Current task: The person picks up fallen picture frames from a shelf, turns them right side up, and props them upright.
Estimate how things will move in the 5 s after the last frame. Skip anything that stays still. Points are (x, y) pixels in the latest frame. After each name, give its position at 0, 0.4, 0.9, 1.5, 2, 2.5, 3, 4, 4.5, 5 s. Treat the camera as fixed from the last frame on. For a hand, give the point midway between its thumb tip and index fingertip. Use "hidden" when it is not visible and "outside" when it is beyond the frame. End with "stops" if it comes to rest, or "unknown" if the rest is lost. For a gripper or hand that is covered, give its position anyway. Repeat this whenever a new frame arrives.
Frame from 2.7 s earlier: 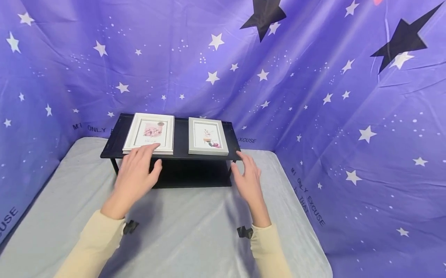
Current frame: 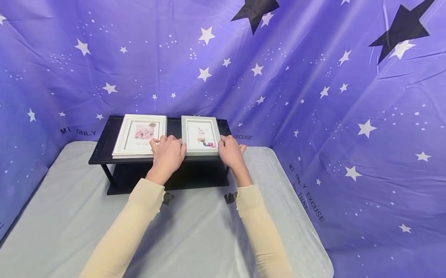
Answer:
grey-green picture frame with plant print: (201, 135) (201, 134) (203, 129) (204, 125) stops
left hand: (184, 147) (184, 147) (185, 141) stops
right hand: (223, 138) (223, 136) (224, 135) (226, 135) (225, 135) (225, 137) (225, 138) (227, 138) (211, 112) (193, 104)

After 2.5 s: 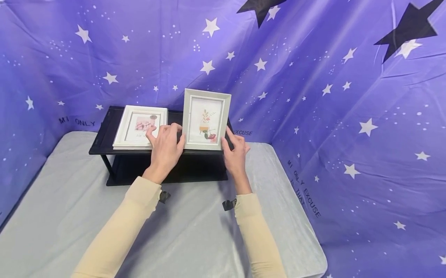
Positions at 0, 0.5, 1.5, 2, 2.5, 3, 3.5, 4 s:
left hand: (184, 132) (184, 134) (185, 134) (186, 133) (185, 133) (185, 132) (186, 132) (193, 134)
right hand: (227, 132) (227, 133) (229, 133) (215, 106) (197, 98) (196, 98) (195, 100) (198, 99)

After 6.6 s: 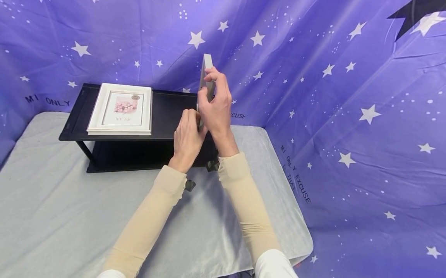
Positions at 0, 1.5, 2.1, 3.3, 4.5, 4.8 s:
grey-green picture frame with plant print: (206, 91) (205, 93) (204, 93) (187, 90) (193, 93) (193, 93)
left hand: (204, 122) (185, 114) (177, 109) (168, 113) (182, 113) (192, 117)
right hand: (208, 83) (207, 83) (203, 82) (180, 84) (216, 74) (212, 79)

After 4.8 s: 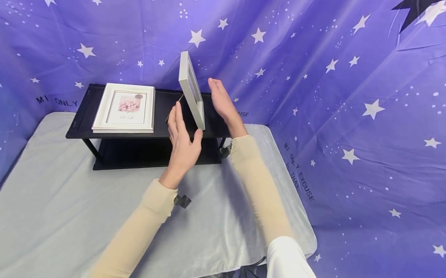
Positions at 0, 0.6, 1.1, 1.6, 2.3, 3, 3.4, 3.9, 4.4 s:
left hand: (191, 114) (194, 111) (194, 112) (196, 114) (185, 100) (171, 87) (168, 84) (168, 80) (168, 80)
right hand: (212, 77) (204, 76) (202, 80) (203, 80) (209, 86) (213, 92) (215, 97) (216, 99) (217, 103)

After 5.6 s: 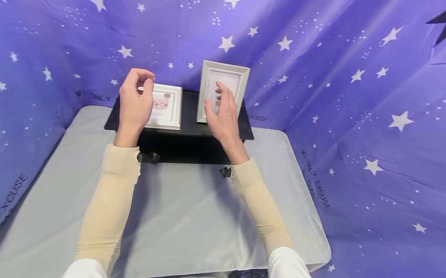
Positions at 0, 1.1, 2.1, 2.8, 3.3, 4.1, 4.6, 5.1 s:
white picture frame with pink flower print: (157, 107) (155, 107) (156, 106) (154, 98) (152, 90) stops
left hand: (152, 76) (133, 105) (137, 100) (128, 96) (128, 92) (130, 94) (130, 97) (130, 103)
right hand: (213, 90) (182, 113) (181, 115) (178, 110) (178, 106) (180, 107) (167, 90) (115, 59)

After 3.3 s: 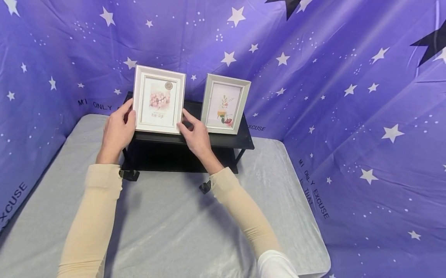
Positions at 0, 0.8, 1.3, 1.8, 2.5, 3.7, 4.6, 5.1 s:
white picture frame with pink flower print: (158, 100) (158, 98) (158, 98) (157, 98) (157, 98) (162, 98) (167, 97) (167, 96)
left hand: (134, 102) (136, 104) (136, 107) (136, 112) (136, 117) (144, 117) (155, 120) (159, 120)
right hand: (182, 116) (184, 117) (174, 100) (126, 71) (130, 72) (134, 75) (150, 79) (150, 80)

